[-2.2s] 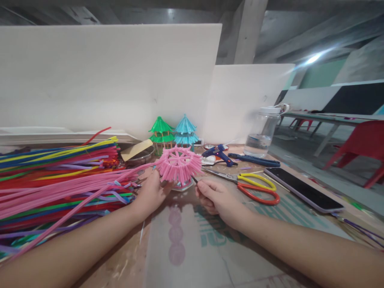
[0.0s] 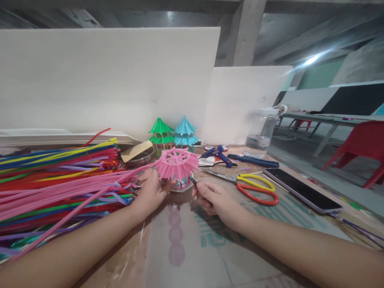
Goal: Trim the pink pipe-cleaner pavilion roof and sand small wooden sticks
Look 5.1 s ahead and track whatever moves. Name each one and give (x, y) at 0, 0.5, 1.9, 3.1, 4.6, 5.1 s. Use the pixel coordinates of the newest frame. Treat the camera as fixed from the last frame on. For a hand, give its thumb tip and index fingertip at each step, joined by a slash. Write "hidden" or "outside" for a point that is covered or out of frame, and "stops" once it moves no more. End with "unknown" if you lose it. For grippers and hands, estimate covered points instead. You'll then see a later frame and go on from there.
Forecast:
small metal thread snips: (194, 182) (196, 181) (182, 206) (186, 191) (195, 183) (196, 183)
left hand: (174, 180)/(169, 177) (174, 180)/(170, 175) (167, 177)/(166, 178) (176, 181)/(170, 182) stops
right hand: (193, 183)/(194, 196) (193, 181)/(197, 195) (185, 212)/(178, 203) (187, 202)/(181, 197) (193, 181)/(196, 197) (193, 181)/(195, 195)

